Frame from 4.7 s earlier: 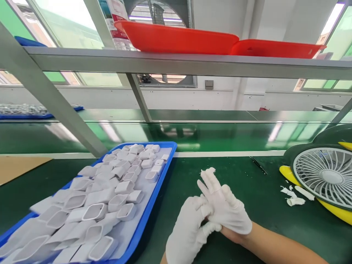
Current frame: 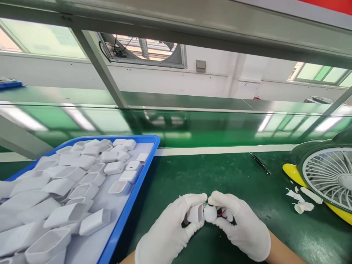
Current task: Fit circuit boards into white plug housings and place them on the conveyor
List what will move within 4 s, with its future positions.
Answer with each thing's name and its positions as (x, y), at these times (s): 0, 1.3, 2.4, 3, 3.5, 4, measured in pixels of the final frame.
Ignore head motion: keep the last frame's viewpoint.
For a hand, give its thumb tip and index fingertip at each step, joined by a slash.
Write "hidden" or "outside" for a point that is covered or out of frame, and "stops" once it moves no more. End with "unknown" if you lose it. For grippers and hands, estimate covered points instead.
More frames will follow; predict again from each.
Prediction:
circuit board with wired plug cap: (219, 213) (210, 195) (201, 134) (207, 131) (179, 143) (179, 143)
white plug housing: (196, 214) (208, 213) (200, 143) (196, 146) (184, 154) (184, 154)
left hand: (199, 219)/(206, 200) (210, 204)/(196, 210) (167, 169)/(184, 170) (171, 171)/(189, 165) (178, 185)/(187, 165) (166, 171)/(187, 166)
right hand: (215, 217)/(210, 196) (199, 225)/(202, 204) (209, 147)/(208, 142) (207, 144)/(205, 143) (171, 180)/(170, 182) (174, 196)/(174, 200)

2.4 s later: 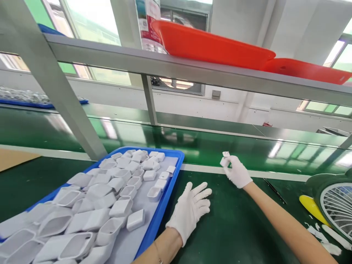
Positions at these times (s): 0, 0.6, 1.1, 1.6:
circuit board with wired plug cap: (225, 155) (234, 154) (235, 161) (235, 161)
white plug housing: (224, 162) (229, 164) (237, 167) (237, 167)
left hand: (194, 182)/(205, 185) (199, 184)/(212, 181) (209, 195)/(213, 180) (198, 182)/(210, 182)
right hand: (226, 167)/(226, 162) (226, 164)/(224, 163) (198, 192)/(196, 194) (199, 207)/(199, 211)

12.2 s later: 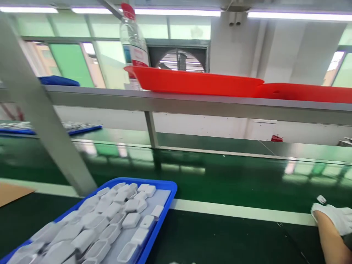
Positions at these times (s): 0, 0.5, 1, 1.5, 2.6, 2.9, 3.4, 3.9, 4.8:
circuit board with wired plug cap: (321, 199) (299, 218) (254, 256) outside outside outside outside outside outside

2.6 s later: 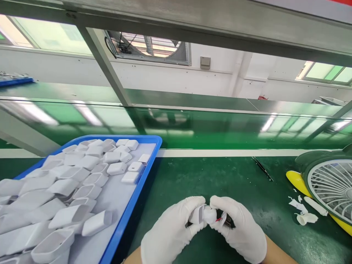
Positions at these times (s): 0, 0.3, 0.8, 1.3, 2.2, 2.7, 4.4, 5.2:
circuit board with wired plug cap: (220, 218) (221, 217) (229, 219) (209, 207) (195, 219) (229, 138) (104, 133) (104, 133)
white plug housing: (197, 215) (197, 218) (201, 218) (200, 212) (199, 213) (230, 142) (204, 141) (204, 141)
left hand: (204, 219)/(205, 204) (204, 218)/(206, 219) (205, 221)/(208, 214) (212, 210)/(199, 209) (209, 197)/(198, 208) (195, 184)/(193, 189) unknown
right hand: (212, 222)/(211, 201) (214, 220)/(210, 199) (213, 221)/(209, 196) (209, 223)/(212, 200) (203, 223)/(201, 204) (228, 140)/(229, 137) (215, 199)/(208, 181) (215, 199)/(209, 182)

